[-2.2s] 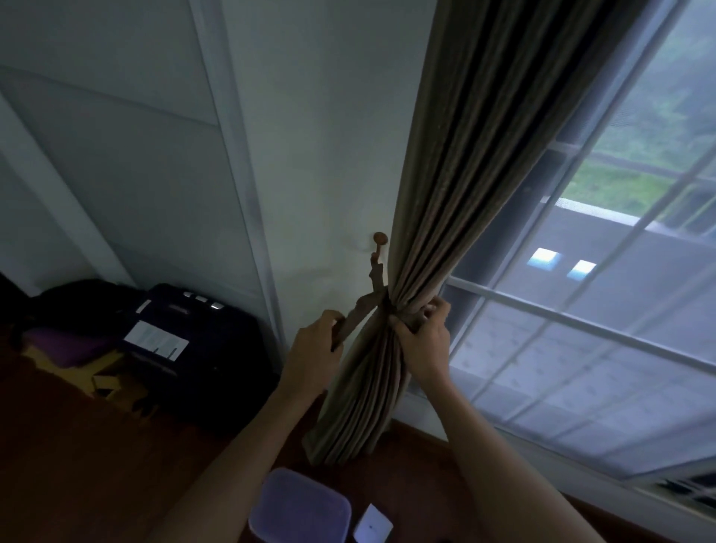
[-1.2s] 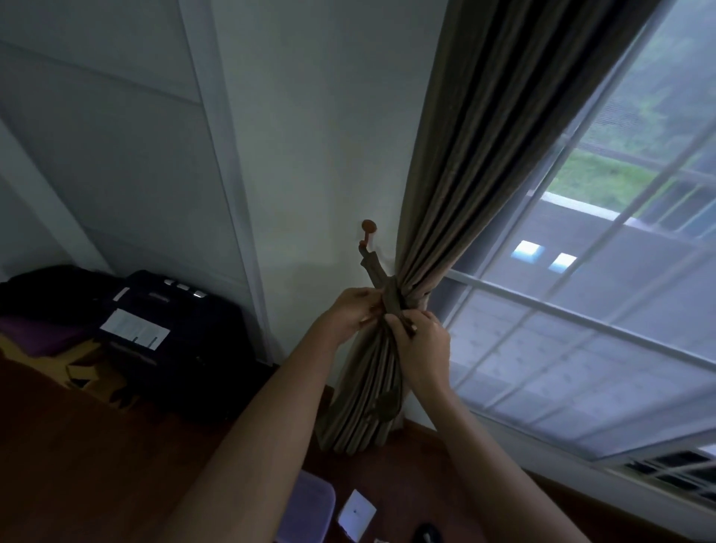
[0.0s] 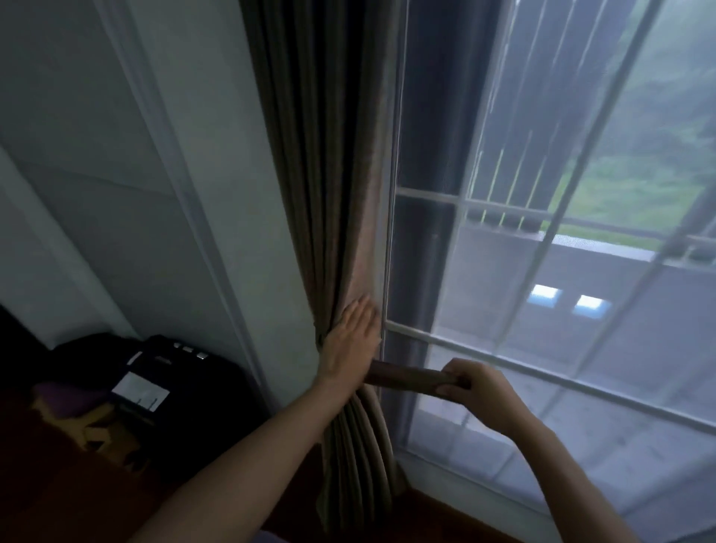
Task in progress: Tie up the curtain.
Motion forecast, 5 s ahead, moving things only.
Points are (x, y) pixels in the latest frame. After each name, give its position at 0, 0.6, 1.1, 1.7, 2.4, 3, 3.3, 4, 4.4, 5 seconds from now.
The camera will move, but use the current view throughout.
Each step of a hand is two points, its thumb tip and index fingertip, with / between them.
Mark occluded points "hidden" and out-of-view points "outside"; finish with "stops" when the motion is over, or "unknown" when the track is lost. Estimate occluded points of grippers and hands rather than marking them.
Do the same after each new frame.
brown pleated curtain: (341, 257) (252, 248) (248, 244) (269, 252) (315, 261) (326, 255) (337, 252) (351, 251) (351, 273) (333, 266)
brown fabric tieback strap: (403, 377) (325, 346) (297, 344) (310, 357) (318, 363) (319, 361) (321, 355) (331, 350) (343, 355) (337, 356)
left hand: (369, 342)/(367, 317) (292, 324)/(282, 310) (276, 324)/(276, 301) (289, 348)/(288, 336) (288, 357)/(290, 350) (294, 345)/(292, 347) (292, 350)/(301, 339) (291, 330)/(294, 329) (324, 364)/(318, 368) (312, 339)/(315, 330)
right hand: (441, 392)/(445, 390) (349, 311)/(343, 312) (319, 305)/(318, 293) (315, 314)/(317, 304) (335, 351)/(328, 350) (329, 355)/(336, 359) (336, 349)/(330, 338) (354, 346)/(355, 342) (359, 378)/(357, 385) (352, 345)/(354, 338)

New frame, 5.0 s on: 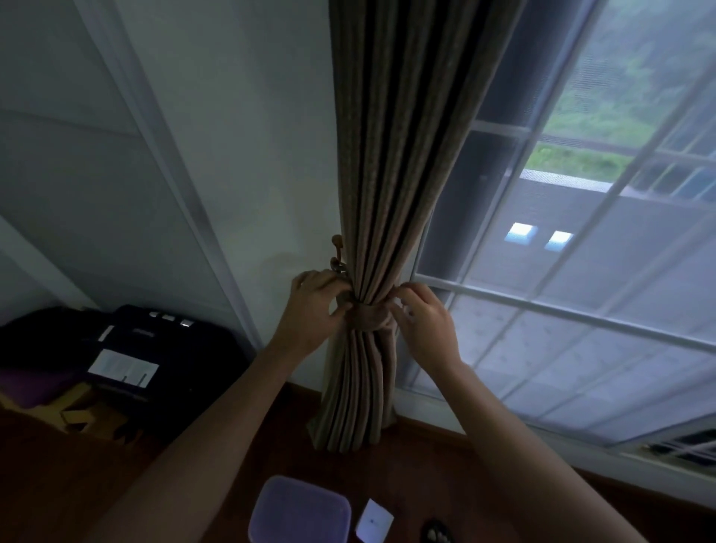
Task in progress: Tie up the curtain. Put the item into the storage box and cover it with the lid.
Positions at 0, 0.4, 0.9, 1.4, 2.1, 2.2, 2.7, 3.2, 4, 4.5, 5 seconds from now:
brown pleated curtain: (383, 218) (385, 210) (337, 455) stops
brown fabric tieback strap: (368, 316) (366, 310) (360, 302) (360, 302) (360, 302) (360, 302) hidden hidden hidden hidden hidden
translucent plastic lid: (300, 513) (300, 513) (300, 513) (300, 513) (300, 513) (300, 513) (300, 513) (299, 525) (228, 512) (199, 530) (199, 538)
left hand: (348, 301)/(348, 291) (346, 294)/(346, 297) (303, 261)/(303, 244) (246, 286)/(217, 193) (211, 457)/(197, 394) (231, 475)/(221, 422) (274, 492)/(266, 465) (268, 504)/(262, 484) (182, 513)/(172, 500) outside (175, 532)/(163, 520)
right hand: (391, 304)/(391, 296) (393, 296)/(389, 298) (401, 276)/(444, 237) (404, 330)/(499, 259) (315, 510)/(375, 462) (313, 520)/(362, 481) (332, 523)/(356, 503) (334, 531)/(352, 519) (267, 489)/(273, 479) (230, 507)/(243, 486) (219, 513)/(235, 485)

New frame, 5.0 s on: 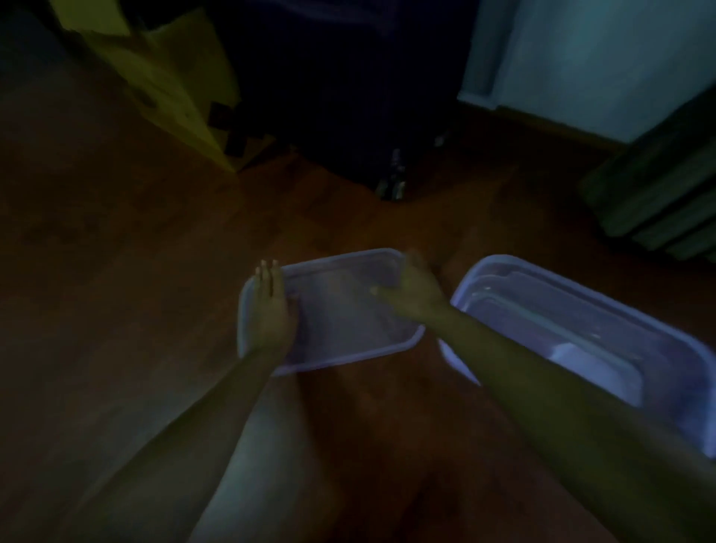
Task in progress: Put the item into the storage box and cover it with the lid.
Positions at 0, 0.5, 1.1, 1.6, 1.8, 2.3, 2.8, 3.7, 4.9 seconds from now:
small white carton: outside outside outside (654, 350) (575, 354) (515, 317) stops
coiled black cable: outside outside outside outside outside outside outside outside (580, 372)
left hand: (287, 292)/(269, 265) outside outside (616, 321)/(628, 289) (544, 338)/(556, 305) (477, 302)/(492, 268) outside outside outside
right hand: (375, 281)/(407, 249) outside outside (671, 375)/(666, 356) (597, 373)/(594, 361) (525, 334)/(528, 326) outside outside outside

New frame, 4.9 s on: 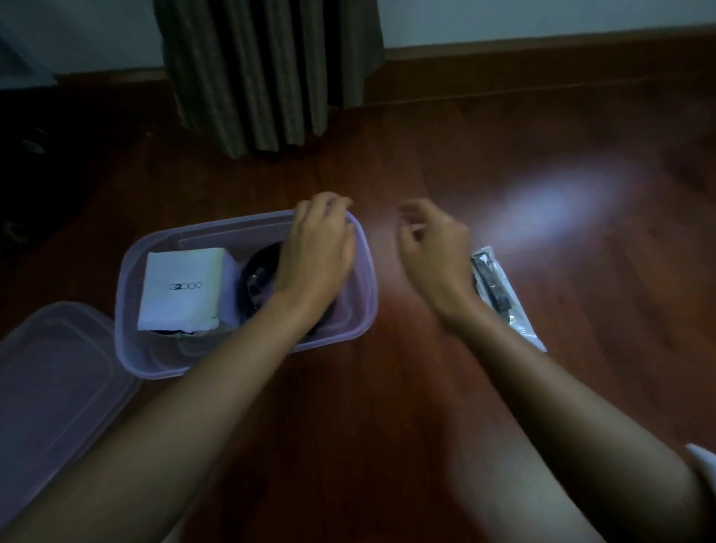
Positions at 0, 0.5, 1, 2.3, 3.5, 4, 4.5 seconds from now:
translucent plastic lid: (54, 397) (54, 397) (54, 397) (54, 397) (54, 397) outside (72, 262)
small black stick-shaped device: hidden (466, 281) (337, 232) (292, 283) stops
white plastic packet with tool: (502, 299) (497, 302) (427, 249) (303, 267) hidden hidden (258, 336)
left hand: (348, 223)/(346, 197) (484, 316)/(478, 271) (350, 249)/(336, 198) (172, 289)/(136, 259) outside outside outside
right hand: (405, 223)/(397, 206) (478, 300)/(505, 286) (418, 231)/(420, 235) (343, 283)/(333, 238) (38, 362)/(52, 295) (4, 348)/(59, 304) (165, 205)/(213, 187)

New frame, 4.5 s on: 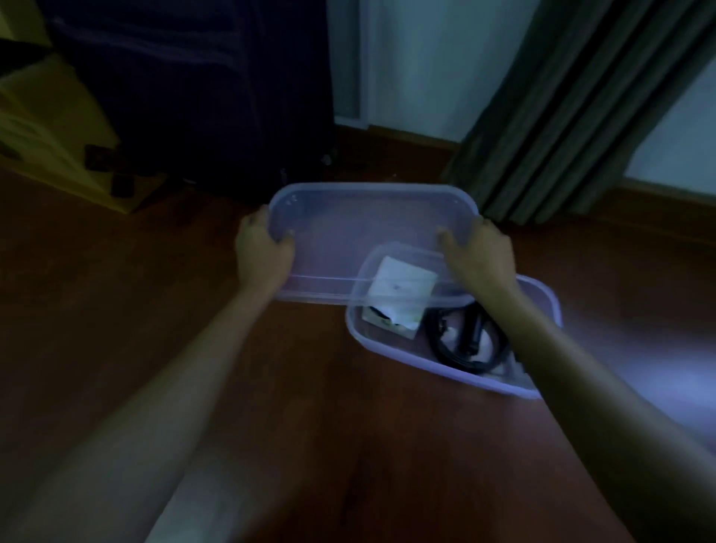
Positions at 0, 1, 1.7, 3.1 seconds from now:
translucent plastic lid: (373, 242) (452, 314) (452, 307) (401, 166)
translucent plastic storage box: (451, 321) (451, 321) (449, 316) (397, 181)
left hand: (289, 231)/(271, 209) (369, 282)/(364, 258) (397, 355)/(397, 301) (344, 195)/(350, 161)
right hand: (443, 231)/(469, 231) (517, 328)/(551, 318) (494, 385)/(559, 327) (424, 213)/(470, 173)

